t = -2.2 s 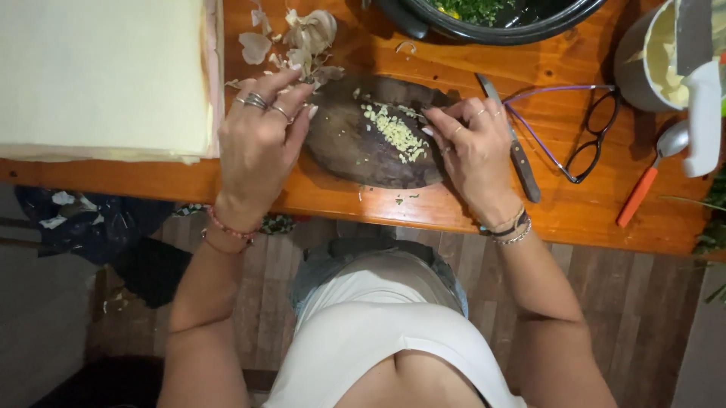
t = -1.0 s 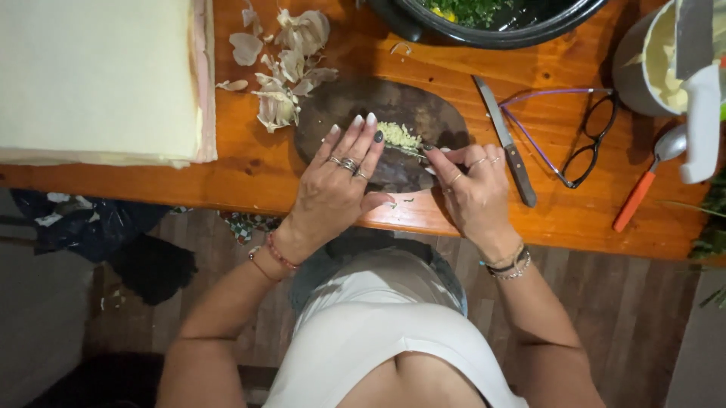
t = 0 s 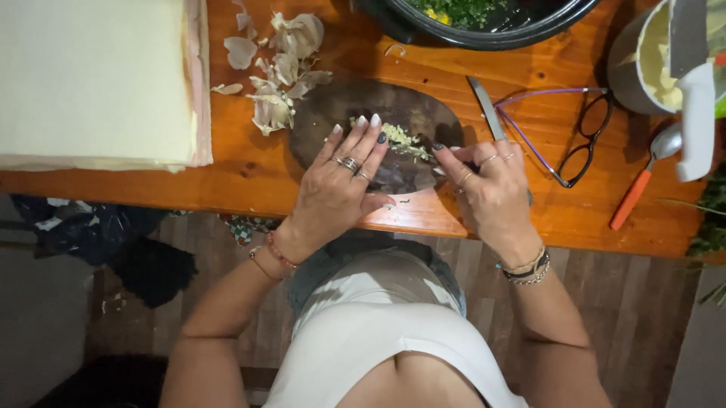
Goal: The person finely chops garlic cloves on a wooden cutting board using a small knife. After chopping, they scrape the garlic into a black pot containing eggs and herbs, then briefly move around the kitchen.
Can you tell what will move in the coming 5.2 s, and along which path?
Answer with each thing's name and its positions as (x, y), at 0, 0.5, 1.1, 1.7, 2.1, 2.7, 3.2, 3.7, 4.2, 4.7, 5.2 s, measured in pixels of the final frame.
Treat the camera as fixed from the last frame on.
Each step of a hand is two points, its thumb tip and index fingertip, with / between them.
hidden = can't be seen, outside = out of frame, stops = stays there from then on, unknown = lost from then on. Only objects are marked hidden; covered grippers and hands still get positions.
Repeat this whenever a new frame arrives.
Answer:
left hand: (401, 205)/(390, 138) (403, 195)/(390, 126) (401, 199)/(391, 131) (397, 199)/(389, 128) (382, 157)/(374, 144) (386, 147)/(379, 150) (385, 159)/(380, 153) (385, 151)/(378, 153) (371, 141)/(370, 143) (368, 159)/(361, 156) (367, 157)/(362, 158)
right hand: (447, 164)/(438, 154) (445, 158)/(437, 147) (447, 164)/(439, 152) (441, 164)/(434, 153) (439, 160)/(436, 145) (436, 159)/(436, 143) (435, 159)/(436, 143) (436, 159)/(437, 143) (435, 160)/(437, 143) (437, 163)/(439, 145) (438, 180)/(439, 165)

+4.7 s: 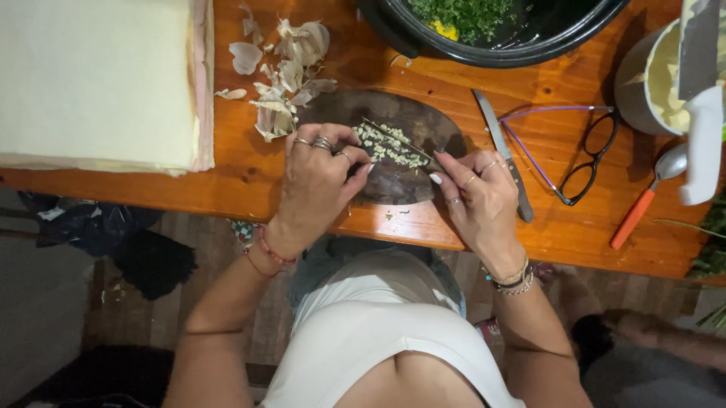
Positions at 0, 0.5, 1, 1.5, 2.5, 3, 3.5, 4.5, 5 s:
small dark-handled chopping knife: (430, 159) (428, 175) (430, 176) (439, 176) (441, 181) (431, 189) (451, 180) (406, 191) (412, 190)
left hand: (368, 167)/(361, 164) (367, 165)/(362, 166) (360, 166)/(357, 165) (372, 154)/(365, 158) (373, 151)/(363, 152) (377, 148)/(368, 150) (354, 150)/(350, 144) (360, 151)/(351, 152) (345, 147)/(343, 144)
right hand: (437, 174)/(439, 155) (437, 190)/(439, 175) (438, 191)/(438, 175) (447, 194)/(447, 177) (450, 199)/(451, 183) (435, 205)/(438, 191) (457, 198)/(459, 182) (409, 210)/(412, 193) (418, 208)/(421, 191)

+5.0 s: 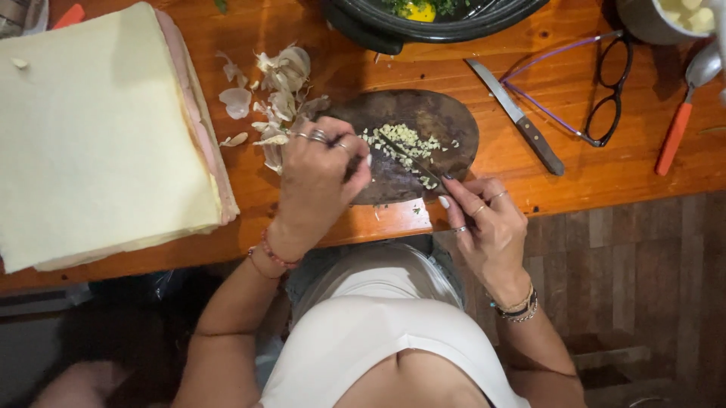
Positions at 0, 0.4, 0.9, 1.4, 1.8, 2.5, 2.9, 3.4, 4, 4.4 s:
small dark-handled chopping knife: (437, 181) (454, 154) (451, 161) (429, 162) (440, 164) (433, 162) (432, 169) (435, 156) (434, 168) (429, 154)
left hand: (359, 160)/(357, 157) (309, 147)/(318, 115) (342, 155)/(344, 136) (345, 156)/(351, 134) (358, 161)/(362, 137) (406, 199)/(387, 147) (407, 200)/(392, 149) (407, 195)/(388, 144) (409, 204)/(394, 150) (406, 194)/(391, 137)
right hand: (448, 198)/(446, 180) (460, 175)/(470, 158) (455, 181)/(462, 169) (439, 180)/(437, 168) (450, 178)/(450, 166) (455, 178)/(442, 164) (445, 182)/(439, 163) (451, 173)/(443, 162) (442, 181)/(439, 166) (445, 169)/(438, 157)

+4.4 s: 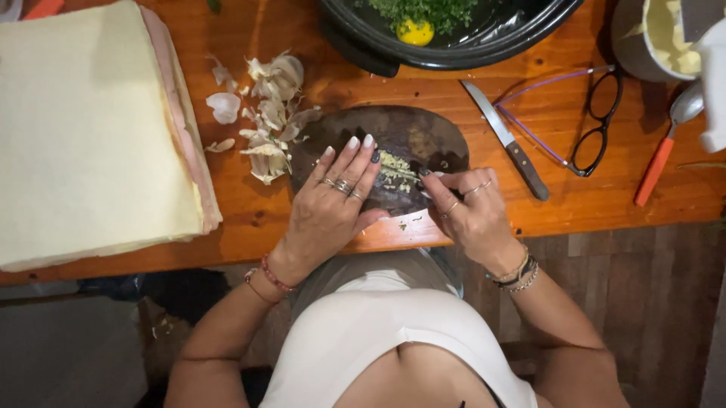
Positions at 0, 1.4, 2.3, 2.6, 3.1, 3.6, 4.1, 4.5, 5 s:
small dark-handled chopping knife: (417, 177) (419, 165) (415, 164) (413, 171) (416, 178) (417, 163) (417, 178) (419, 158) (414, 175)
left hand: (393, 216)/(381, 158) (392, 212)/(379, 140) (389, 215)/(376, 142) (387, 221)/(372, 148) (391, 232)/(379, 156) (391, 210)/(378, 143) (393, 230)/(378, 165) (400, 206)/(381, 141) (392, 228)/(375, 161)
right hand: (432, 193)/(426, 180) (432, 183)/(426, 169) (429, 182)/(422, 170) (427, 184)/(421, 174) (432, 190)/(427, 178) (431, 174)/(424, 163) (434, 191)/(426, 180) (436, 170)/(430, 158) (430, 185)/(423, 174)

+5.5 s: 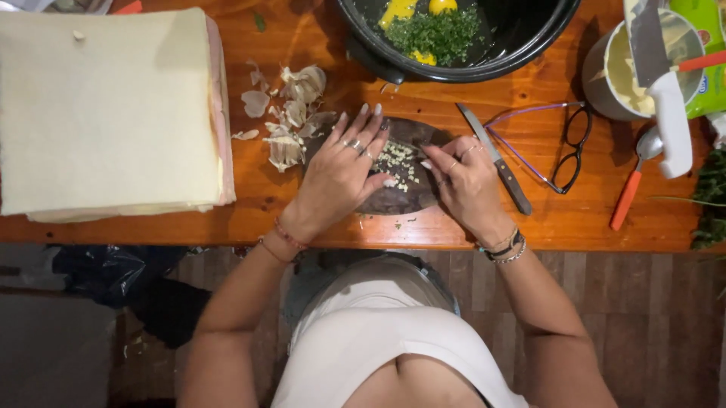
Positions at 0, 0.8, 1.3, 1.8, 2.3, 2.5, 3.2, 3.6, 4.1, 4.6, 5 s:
small dark-handled chopping knife: (417, 150) (409, 188) (453, 101) (520, 13) (522, 16) (500, 15) (518, 109) (449, 172) (462, 172) (544, 127) outside
oval dark wooden cutting board: (383, 165) (383, 165) (383, 165) (383, 165) (383, 165) (383, 165) (383, 165) (375, 165) (374, 178) (408, 85) (432, 52)
pile of chopped garlic: (396, 164) (396, 164) (396, 164) (396, 164) (396, 164) (396, 164) (396, 164) (396, 164) (388, 171) (423, 72) outside
left hand: (399, 181)/(389, 129) (381, 228)/(377, 169) (429, 190)/(443, 104) outside outside outside (338, 146)/(336, 112) (325, 197)/(301, 158) (316, 185)/(320, 173) (297, 67)/(333, 45) (331, 17)/(353, 27)
right hand: (431, 159)/(428, 150) (422, 198)/(416, 188) (469, 117)/(463, 108) (527, 30)/(530, 10) (523, 24)/(525, 21) (498, 14)/(501, 22) (541, 131)/(527, 125) (463, 186)/(460, 180) (477, 185)/(467, 182) (566, 140)/(577, 120) (548, 8)/outside

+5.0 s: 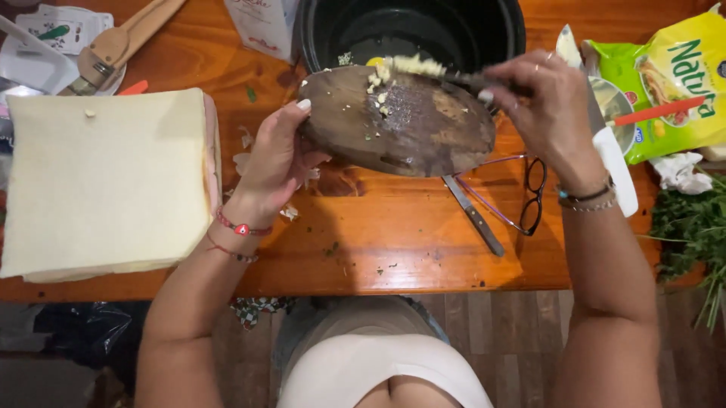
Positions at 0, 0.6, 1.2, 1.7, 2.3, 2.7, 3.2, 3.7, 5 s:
small dark-handled chopping knife: (456, 77) (486, 65) (470, 59) (469, 113) (485, 157) (511, 184) (525, 191) (521, 189) (513, 191)
oval dark wooden cutting board: (397, 120) (386, 113) (337, 176) (367, 220) (379, 209) stops
left hand: (307, 100)/(327, 106) (295, 91)/(315, 90) (246, 168)/(256, 151) (302, 224)/(313, 204) (328, 193)/(314, 181) (370, 57)/(376, 57) (390, 60)/(384, 65) (380, 54)/(376, 57) (389, 70)/(380, 68)
right hand: (489, 84)/(491, 77) (493, 78)/(498, 61) (488, 87)/(472, 94) (476, 131)/(489, 117) (493, 176)/(491, 157) (518, 203)/(519, 184) (532, 209)/(531, 193) (528, 208)/(529, 189) (518, 210)/(519, 192)

